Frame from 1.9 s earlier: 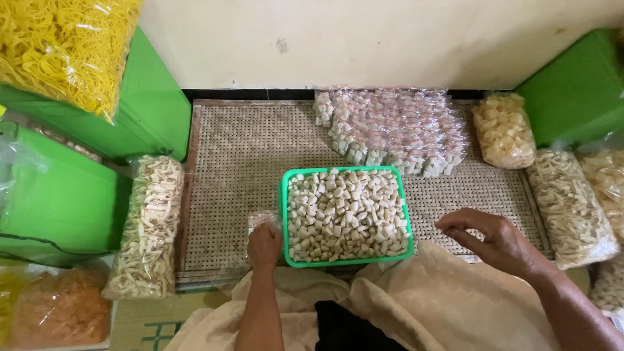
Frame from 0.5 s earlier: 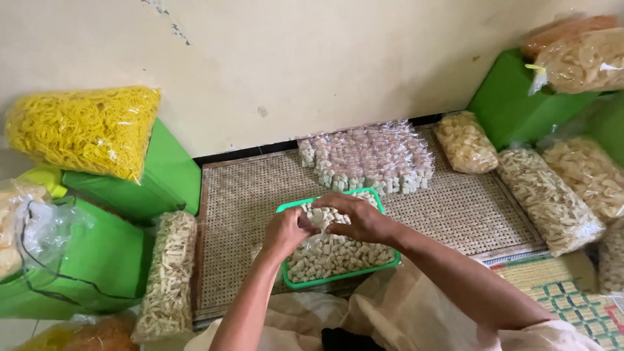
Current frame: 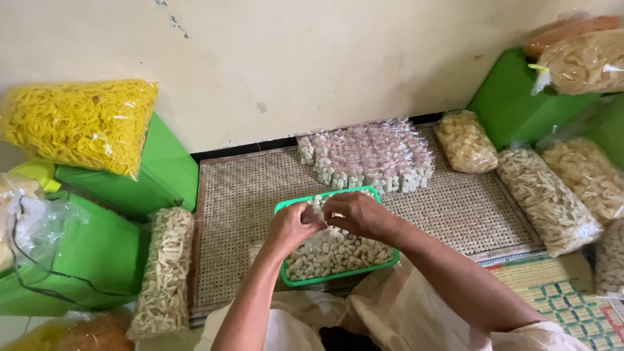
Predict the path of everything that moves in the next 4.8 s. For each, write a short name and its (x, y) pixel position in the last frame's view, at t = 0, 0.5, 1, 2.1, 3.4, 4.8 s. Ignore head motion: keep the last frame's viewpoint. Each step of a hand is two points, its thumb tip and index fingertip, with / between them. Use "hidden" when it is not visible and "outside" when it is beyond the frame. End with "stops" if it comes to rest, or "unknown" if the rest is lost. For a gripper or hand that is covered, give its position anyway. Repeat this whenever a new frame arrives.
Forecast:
small clear zip bag: (317, 224) (324, 200) (320, 205) (292, 201) (307, 208) (308, 202)
small white snack piece: hidden hidden hidden hidden (319, 180) (305, 209)
left hand: (323, 222)/(311, 222) (331, 215)/(315, 214) (322, 209)/(306, 191) (279, 201)/(278, 201) (293, 208)/(295, 209) (298, 201)/(300, 198)
right hand: (326, 222)/(330, 219) (338, 199)/(337, 195) (331, 194)/(327, 193) (326, 208)/(318, 202) (326, 186)/(324, 174) (316, 206)/(313, 202)

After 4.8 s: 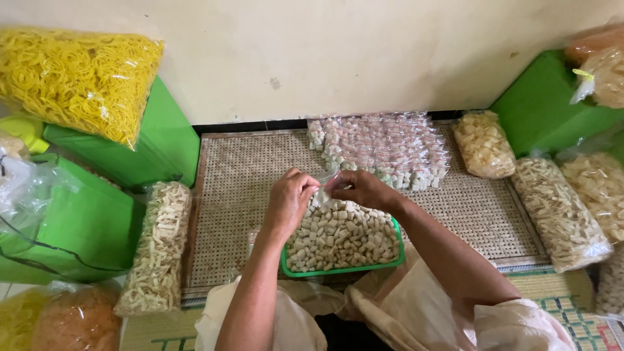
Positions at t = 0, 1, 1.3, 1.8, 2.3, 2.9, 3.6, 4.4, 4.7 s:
small clear zip bag: (324, 191) (323, 192) (315, 184) (299, 179) (303, 182) (325, 201) (326, 207) stops
small white snack piece: (321, 198) (314, 199) (307, 193) (299, 189) (302, 193) hidden hidden hidden hidden
left hand: (313, 189)/(316, 186) (311, 188)/(314, 187) (298, 185)/(300, 183) (285, 181)/(285, 182) (287, 182)/(288, 185) (312, 201)/(311, 201) (312, 205)/(313, 202) (314, 204)/(317, 204) (316, 203)/(318, 207)
right hand: (333, 196)/(329, 191) (321, 202)/(317, 200) (313, 200)/(309, 185) (304, 243)/(299, 239) (323, 237)/(314, 231) (348, 183)/(339, 168) (332, 197)/(324, 191) (334, 210)/(332, 206) (334, 216)/(334, 211)

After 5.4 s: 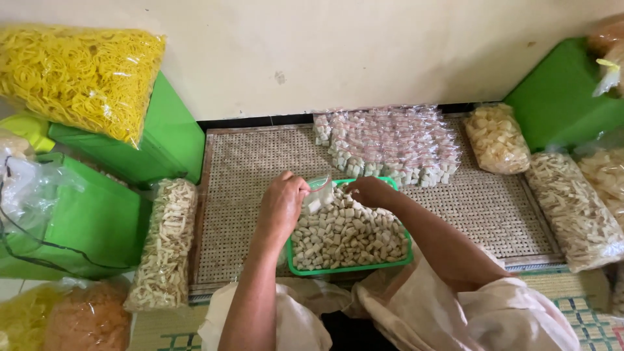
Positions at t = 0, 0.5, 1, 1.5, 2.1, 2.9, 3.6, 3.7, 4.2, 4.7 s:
small clear zip bag: (319, 195) (317, 191) (317, 193) (323, 197) (324, 203) (325, 189) stops
left hand: (303, 193)/(305, 195) (302, 191)/(303, 191) (303, 191)/(303, 193) (309, 192)/(310, 195) (314, 197)/(314, 196) (314, 188)/(315, 185) stops
right hand: (352, 195)/(347, 193) (351, 217)/(351, 210) (345, 209)/(344, 203) (331, 179)/(327, 169) (326, 186)/(326, 184) (329, 195)/(325, 188) (326, 198)/(320, 179) (326, 199)/(320, 177) (327, 190)/(319, 181) (327, 191)/(322, 183)

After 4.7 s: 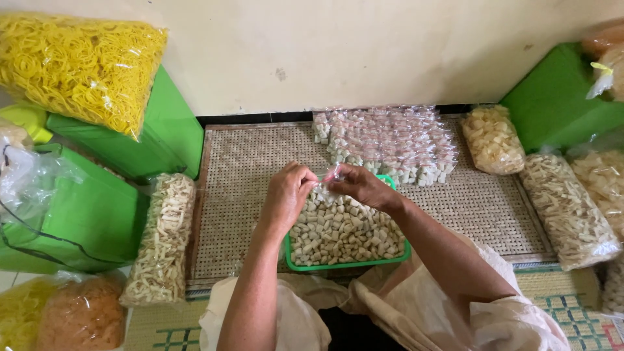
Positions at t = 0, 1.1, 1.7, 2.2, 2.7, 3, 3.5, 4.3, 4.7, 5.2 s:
small clear zip bag: (329, 183) (326, 180) (324, 180) (325, 183) (323, 187) (322, 188) (321, 180) (312, 180) (317, 182) (328, 185)
left hand: (313, 184)/(313, 182) (313, 182)/(314, 182) (308, 179)/(309, 179) (309, 180)/(310, 179) (310, 182)/(310, 181) (309, 180)/(308, 179) (304, 180)/(306, 179) (298, 182)/(299, 181) (303, 183)/(303, 181) (313, 190)/(313, 190)
right hand: (329, 188)/(325, 181) (317, 194)/(315, 183) (319, 191)/(315, 180) (324, 186)/(322, 175) (324, 184)/(322, 186) (321, 194)/(317, 184) (340, 162)/(328, 164) (314, 253)/(309, 250) (321, 210)/(327, 206) (346, 175)/(343, 157)

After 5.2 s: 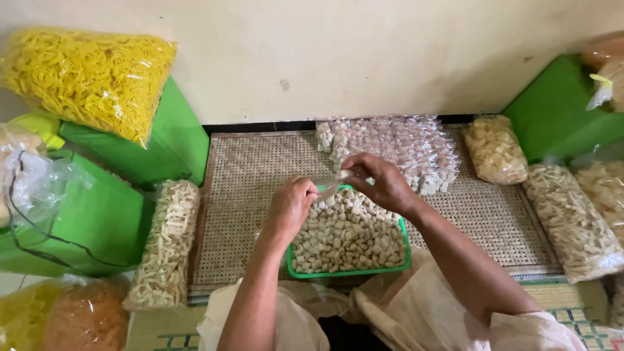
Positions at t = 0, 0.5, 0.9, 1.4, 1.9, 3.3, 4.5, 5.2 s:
small clear zip bag: (329, 192) (331, 209) (331, 209) (332, 207) (330, 195) (328, 194) (325, 191) (316, 181)
left hand: (314, 196)/(313, 196) (318, 203)/(317, 201) (319, 204)/(318, 201) (319, 201)/(318, 201) (315, 193)/(316, 193) (311, 189)/(312, 188) (307, 188)/(308, 186) (302, 183)/(302, 179)
right hand: (346, 182)/(343, 164) (334, 194)/(330, 189) (337, 200)/(329, 193) (338, 206)/(331, 192) (339, 210)/(333, 158) (335, 199)/(327, 182) (328, 206)/(316, 184) (333, 210)/(336, 198)

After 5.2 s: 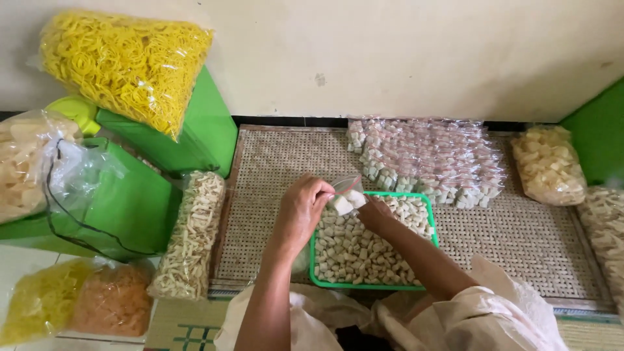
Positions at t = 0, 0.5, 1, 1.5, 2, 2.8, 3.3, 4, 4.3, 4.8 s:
small clear zip bag: (346, 196) (343, 196) (347, 202) (345, 200) (345, 196) (346, 203) (347, 208) (354, 217) (354, 219) (355, 206)
small white snack piece: hidden hidden hidden hidden hidden hidden (373, 176) (354, 200) hidden hidden
left hand: (331, 197)/(332, 194) (329, 195)/(332, 195) (330, 199)/(333, 198) (331, 198)/(332, 196) (329, 195)/(330, 194) (328, 198)/(332, 196) (332, 205)/(337, 203) (341, 210)/(344, 208) stops
right hand: (356, 217)/(360, 204) (360, 218)/(358, 217) (375, 206)/(377, 203) (364, 216)/(363, 215) (358, 223)/(357, 219) (369, 238)/(365, 228) (378, 184)/(379, 172) (359, 205)/(361, 196) (358, 208)/(359, 203) (362, 213)/(358, 192)

